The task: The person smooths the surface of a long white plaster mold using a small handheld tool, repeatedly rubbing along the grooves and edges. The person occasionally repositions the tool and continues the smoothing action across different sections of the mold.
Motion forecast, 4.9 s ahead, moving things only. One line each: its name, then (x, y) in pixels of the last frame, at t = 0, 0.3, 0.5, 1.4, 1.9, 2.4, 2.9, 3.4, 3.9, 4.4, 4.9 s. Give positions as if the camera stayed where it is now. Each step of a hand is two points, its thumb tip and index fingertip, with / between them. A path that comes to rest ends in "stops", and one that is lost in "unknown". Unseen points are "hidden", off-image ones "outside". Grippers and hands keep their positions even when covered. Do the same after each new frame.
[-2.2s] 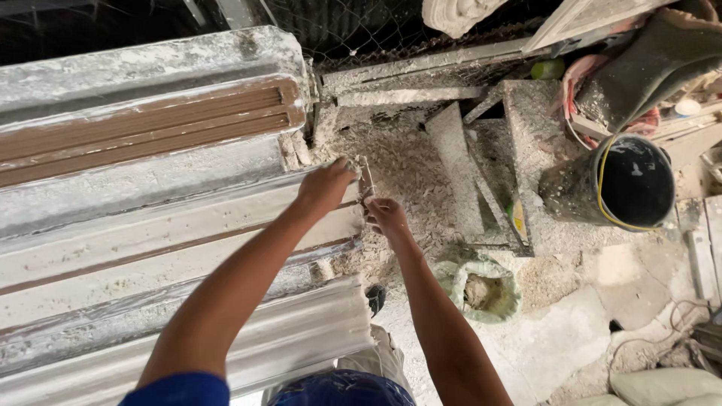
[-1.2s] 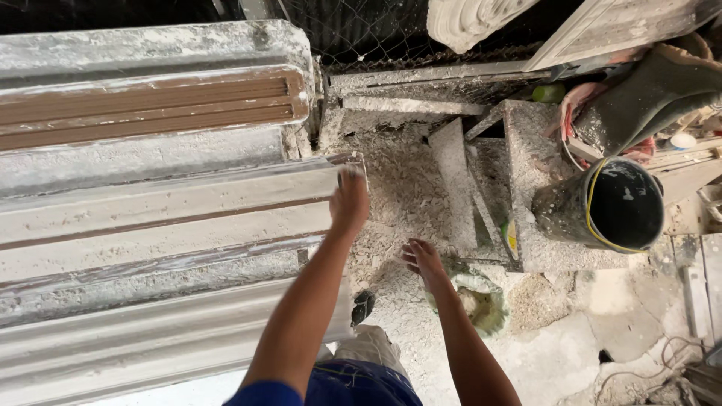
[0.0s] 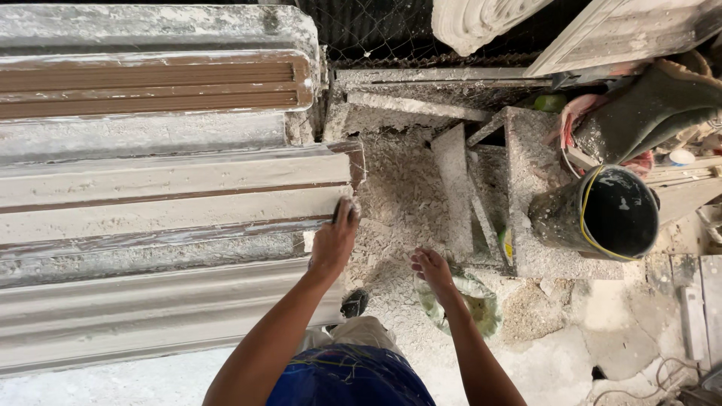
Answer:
metal putty knife with purple and yellow handle: (342, 217) (338, 221) (345, 220) (375, 251) (150, 380) (120, 393) outside outside outside outside outside
left hand: (339, 228)/(354, 207) (339, 230)/(348, 212) (342, 236)/(351, 220) (387, 241)/(381, 233) (163, 394)/(129, 378) (120, 399)/(125, 383) outside outside outside outside outside
right hand: (420, 253)/(415, 249) (432, 253)/(428, 249) (436, 256)/(432, 252) (427, 257)/(420, 252) (360, 241)/(353, 236) (210, 288)/(216, 281) outside outside outside outside outside

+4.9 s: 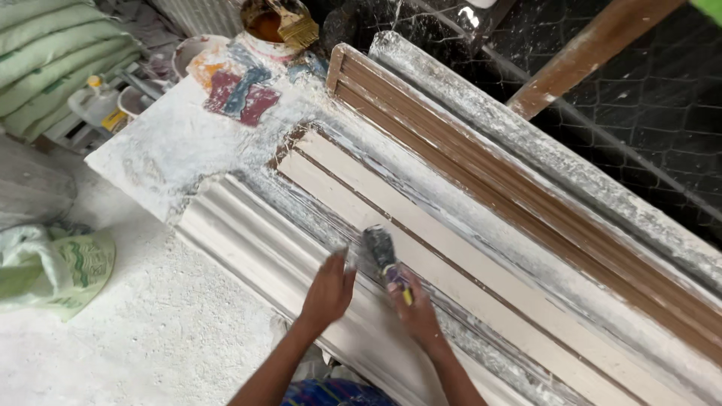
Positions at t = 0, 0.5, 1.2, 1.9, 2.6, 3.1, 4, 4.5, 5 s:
metal putty knife with purple and yellow handle: (387, 259) (338, 155) (325, 146) (305, 111) (313, 137) (317, 133) (319, 123) (374, 178) (318, 104)
left hand: (352, 264)/(346, 247) (312, 152)/(311, 127) (315, 142)/(318, 123) (303, 117)/(304, 110) (307, 148)/(314, 124) (312, 141)/(313, 121) (298, 128)/(327, 133) (351, 173)/(366, 189) (301, 107)/(320, 116)
right hand: (391, 285)/(397, 266) (337, 171)/(352, 157) (319, 158)/(334, 152) (307, 113)/(316, 120) (308, 152)/(323, 139) (308, 140)/(321, 132) (382, 211)/(401, 204) (419, 254)/(447, 260) (422, 256)/(449, 266)

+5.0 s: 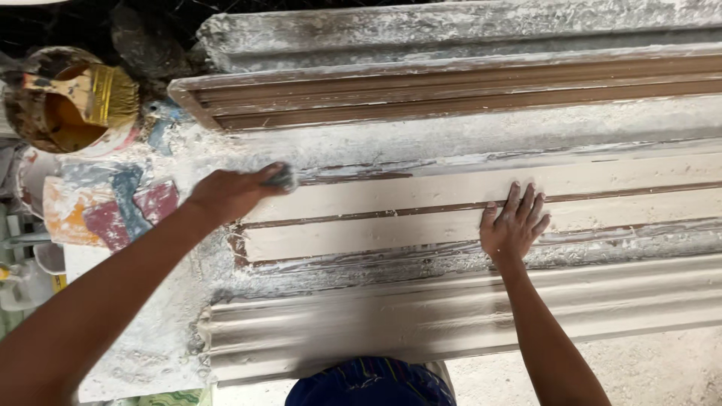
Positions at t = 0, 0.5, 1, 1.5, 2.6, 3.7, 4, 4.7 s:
metal putty knife with purple and yellow handle: (274, 179) (300, 166) (303, 167) (390, 163) (365, 185) (384, 182) (415, 171) (428, 169)
left hand: (266, 199)/(286, 185) (278, 188)/(310, 182) (299, 182)/(308, 172) (379, 178)/(401, 179) (378, 194)/(392, 186) (383, 196)/(407, 191) (401, 185)/(425, 183) (437, 184)/(444, 179)
right hand: (492, 203)/(517, 184) (493, 200)/(516, 179) (492, 198)/(515, 177) (488, 202)/(511, 180) (529, 190)/(540, 164) (531, 188)/(541, 162) (531, 186)/(542, 161) (538, 185)/(550, 159)

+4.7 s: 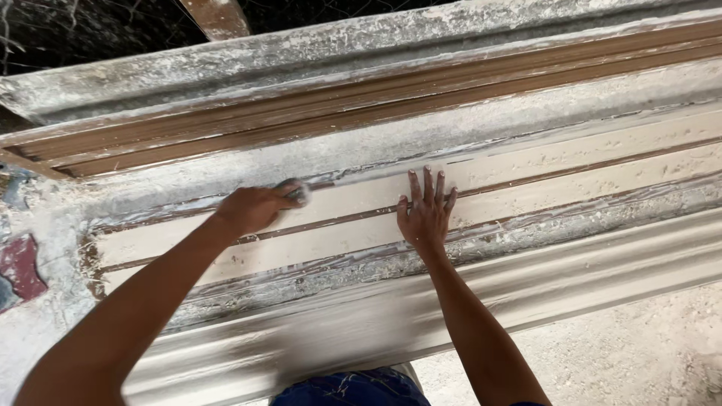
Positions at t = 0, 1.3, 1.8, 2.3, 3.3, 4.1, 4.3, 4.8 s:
metal putty knife with purple and yellow handle: (287, 194) (342, 182) (382, 168) (392, 176) (349, 175) (379, 148) (349, 170) (357, 176)
left hand: (295, 207)/(308, 202) (335, 197)/(353, 193) (383, 182)/(383, 181) (392, 189)/(393, 188) (355, 186)/(365, 187) (369, 170)/(388, 159) (349, 190)/(371, 174) (353, 187)/(381, 178)
right hand: (404, 198)/(412, 172) (402, 195)/(422, 168) (406, 194)/(428, 165) (401, 197)/(424, 168) (450, 185)/(464, 161) (429, 183)/(444, 157) (500, 157)/(501, 137) (545, 159)/(550, 138)

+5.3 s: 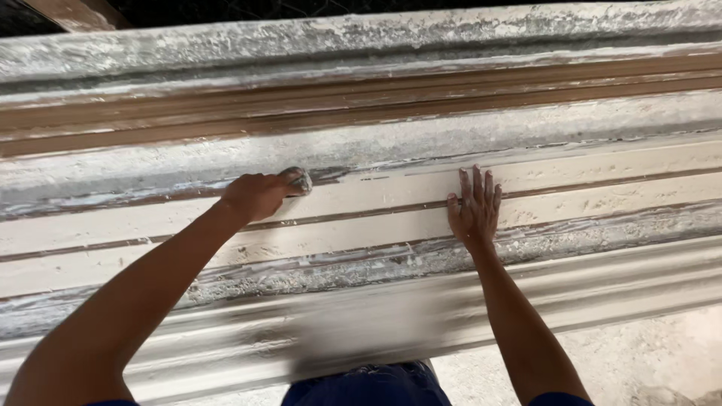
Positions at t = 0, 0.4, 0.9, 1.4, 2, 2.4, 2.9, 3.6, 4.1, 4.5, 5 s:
metal putty knife with purple and yellow handle: (290, 183) (316, 185) (301, 194) (319, 187) (390, 177) (310, 193) (321, 180) (389, 169) (331, 186) (399, 176) (352, 194)
left hand: (290, 195)/(315, 191) (311, 195)/(332, 196) (321, 201)/(329, 201) (337, 198)/(339, 199) (393, 190)/(393, 191) (306, 202)/(334, 199) (317, 195)/(340, 192) (392, 184)/(390, 186) (321, 191)/(352, 192) (377, 187)/(405, 186) (337, 209)/(361, 204)
right hand: (453, 195)/(465, 170) (453, 199)/(464, 174) (455, 200)/(466, 175) (457, 201)/(468, 174) (452, 198)/(462, 172) (451, 202)/(462, 176) (449, 200)/(460, 174) (450, 200)/(461, 174) (447, 201)/(463, 174) (452, 209)/(468, 179) (473, 204)/(476, 179)

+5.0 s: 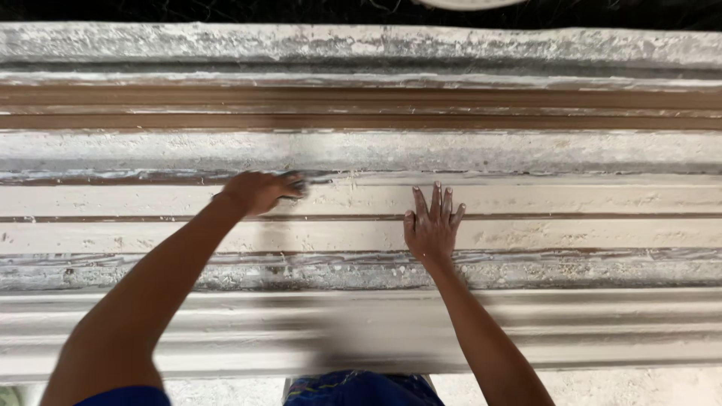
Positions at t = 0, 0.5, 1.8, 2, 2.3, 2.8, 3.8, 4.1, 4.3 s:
metal putty knife with purple and yellow handle: (290, 186) (274, 186) (320, 171) (324, 171) (337, 177) (323, 184) (350, 181) (349, 166) (334, 170)
left hand: (272, 198)/(299, 197) (276, 193)/(297, 194) (319, 182)/(334, 184) (319, 180)/(338, 184) (323, 184)/(348, 189) (313, 190)/(343, 193) (329, 193)/(363, 190) (334, 180)/(358, 177) (319, 183)/(348, 181)
right hand: (410, 213)/(418, 189) (407, 212)/(415, 187) (411, 210)/(418, 186) (411, 212)/(419, 187) (409, 213)/(416, 189) (409, 213)/(416, 189) (425, 213)/(441, 188) (450, 204)/(459, 181) (448, 207)/(457, 184)

